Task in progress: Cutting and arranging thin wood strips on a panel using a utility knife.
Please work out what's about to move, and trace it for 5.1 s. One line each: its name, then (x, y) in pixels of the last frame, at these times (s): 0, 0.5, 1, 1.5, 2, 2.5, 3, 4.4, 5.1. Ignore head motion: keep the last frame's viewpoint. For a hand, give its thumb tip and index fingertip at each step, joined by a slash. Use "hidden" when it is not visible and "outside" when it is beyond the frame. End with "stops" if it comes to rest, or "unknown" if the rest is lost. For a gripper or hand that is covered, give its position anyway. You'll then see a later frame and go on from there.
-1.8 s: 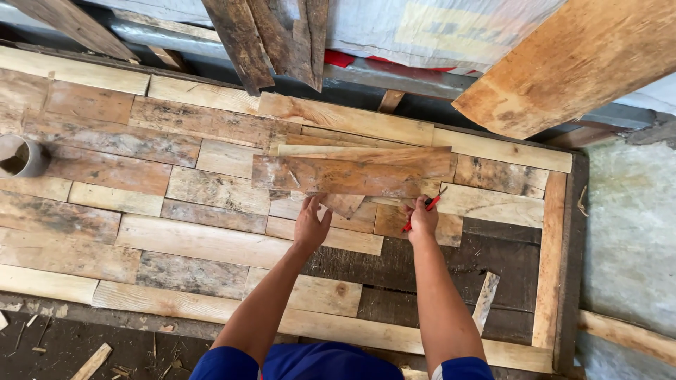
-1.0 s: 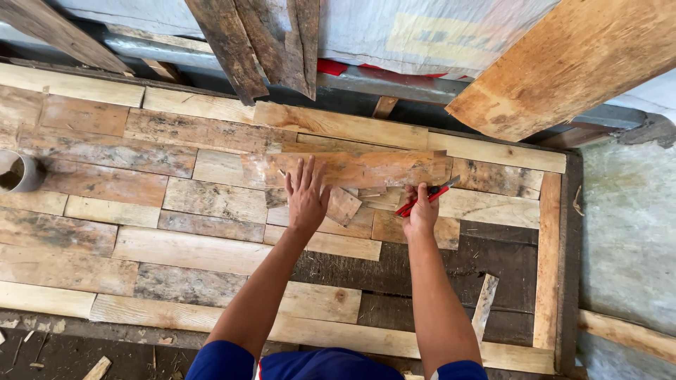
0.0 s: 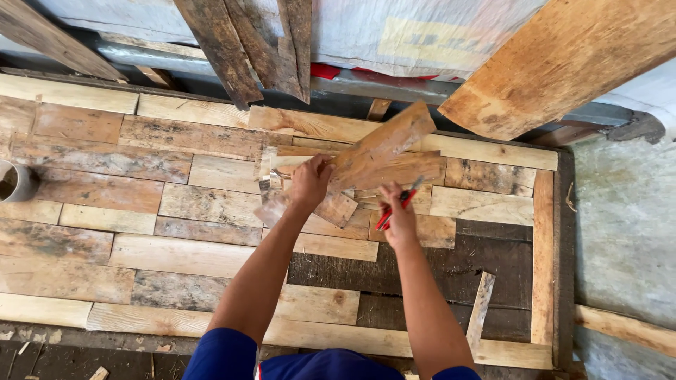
red utility knife: (401, 203) (377, 222) (352, 262) (360, 266) (382, 277) (422, 283) (474, 275) (491, 256) (492, 256)
orange-brown wood strip: (351, 164) (345, 207) (332, 246) (345, 257) (370, 254) (413, 258) (440, 246) (456, 231) (456, 230)
left hand: (333, 165)/(330, 161) (343, 228)/(339, 226) (336, 271)/(339, 268) (325, 268)/(334, 263) (355, 295)/(341, 253) (387, 289)/(390, 249) (411, 267)/(418, 228) (427, 247)/(438, 214) (429, 244)/(441, 214)
right hand: (397, 191)/(393, 182) (353, 230)/(373, 212) (338, 287)/(359, 249) (334, 278)/(359, 259) (371, 266)/(369, 267) (412, 273)/(409, 272) (467, 267)/(470, 259) (482, 252)/(484, 247) (482, 250)/(485, 246)

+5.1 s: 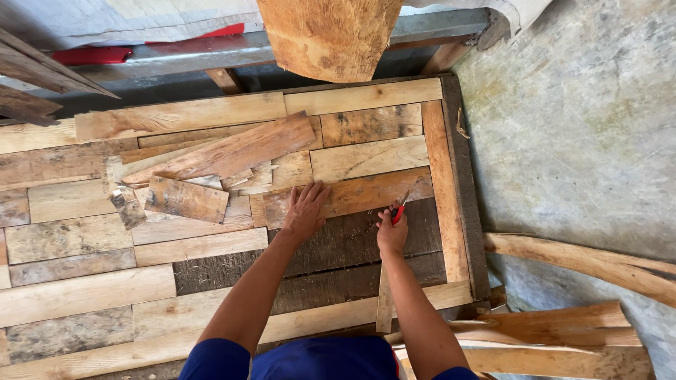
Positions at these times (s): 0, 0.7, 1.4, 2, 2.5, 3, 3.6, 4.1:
red utility knife: (399, 213) (399, 213) (398, 212) (398, 212) (398, 212) (398, 212) (390, 210) (421, 202)
left hand: (323, 219)/(327, 185) (324, 220)/(328, 186) (323, 219)/(329, 185) (323, 219)/(329, 186) (324, 219)/(329, 186) (328, 219)/(333, 188) (319, 216)/(335, 197) (323, 214)/(336, 197)
right hand: (387, 210)/(393, 203) (387, 211)/(392, 204) (386, 210)/(393, 203) (386, 210)/(393, 202) (387, 210)/(394, 201) (386, 211)/(393, 202) (377, 209)/(381, 202) (415, 204)/(427, 192)

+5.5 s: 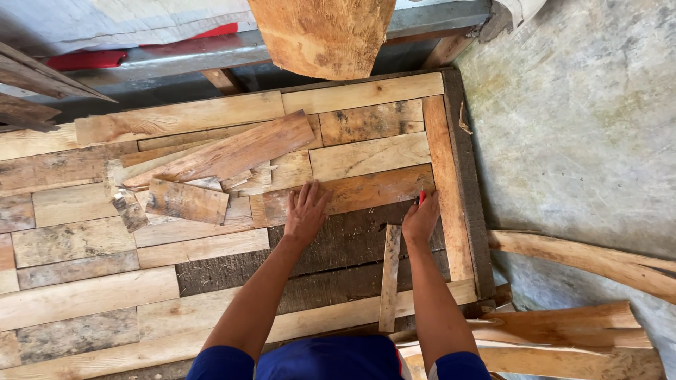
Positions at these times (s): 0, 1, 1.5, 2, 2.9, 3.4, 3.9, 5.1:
red utility knife: (421, 197) (421, 198) (420, 198) (420, 197) (385, 196) (349, 197) (347, 197) (345, 203)
right hand: (415, 204)/(429, 190) (414, 206)/(428, 191) (414, 206)/(428, 191) (413, 205)/(427, 190) (380, 199)/(388, 191) (351, 208)/(354, 185) (349, 208)/(351, 187) (348, 212)/(349, 188)

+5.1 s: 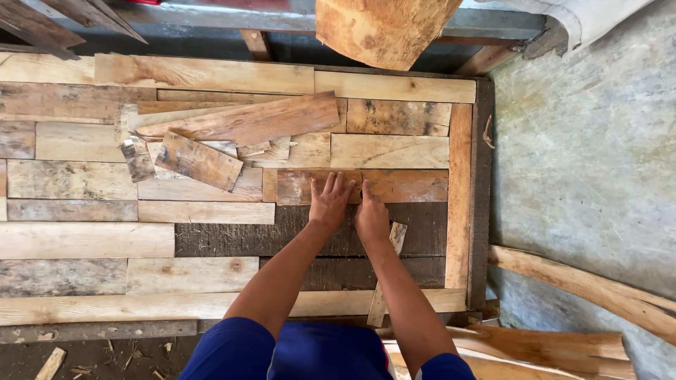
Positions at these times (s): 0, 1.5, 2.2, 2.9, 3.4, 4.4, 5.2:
red utility knife: (362, 194) (362, 211) (372, 209) (365, 189) (363, 188) (367, 222) (366, 190)
right hand: (363, 203)/(369, 180) (362, 222)/(368, 198) (373, 218)/(378, 197) (365, 197)/(370, 177) (366, 196)/(369, 175) (366, 231)/(372, 206) (368, 198)/(371, 177)

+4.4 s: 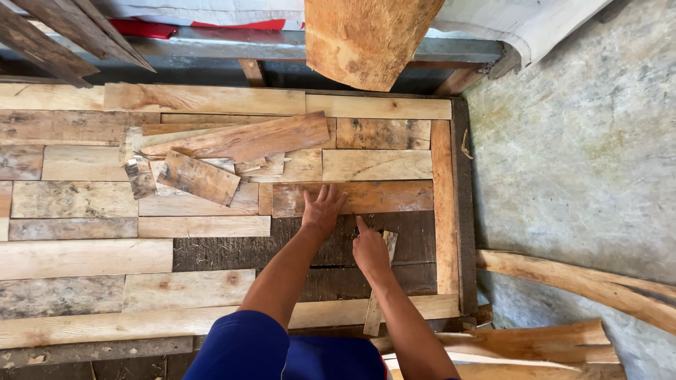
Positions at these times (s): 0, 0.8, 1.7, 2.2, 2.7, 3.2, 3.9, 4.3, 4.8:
red utility knife: (357, 229) (355, 198) (355, 224) (361, 204) (356, 198) (354, 197) (357, 234) (360, 207) (356, 198)
right hand: (357, 237)/(361, 214) (357, 206)/(359, 187) (353, 237)/(359, 214) (361, 213)/(365, 194) (357, 205)/(361, 187) (358, 203)/(360, 184) (356, 245)/(361, 221) (361, 216)/(366, 195) (358, 207)/(361, 188)

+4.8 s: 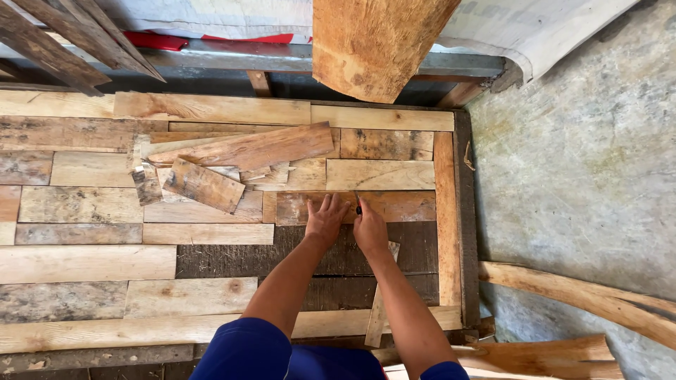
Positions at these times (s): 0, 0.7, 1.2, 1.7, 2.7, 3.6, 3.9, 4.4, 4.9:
red utility knife: (358, 207) (358, 207) (358, 209) (356, 221) (357, 224) (365, 202) stops
left hand: (335, 226)/(348, 201) (336, 227)/(348, 201) (337, 228)/(348, 201) (338, 225)/(347, 199) (334, 223)/(346, 200) (337, 218)/(343, 198) (308, 210)/(287, 188) (293, 199)/(277, 184) (300, 195)/(296, 179)
right hand: (359, 216)/(363, 197) (359, 216)/(363, 197) (359, 218)/(361, 197) (357, 231)/(361, 210) (356, 239)/(362, 220) (363, 208)/(370, 193) stops

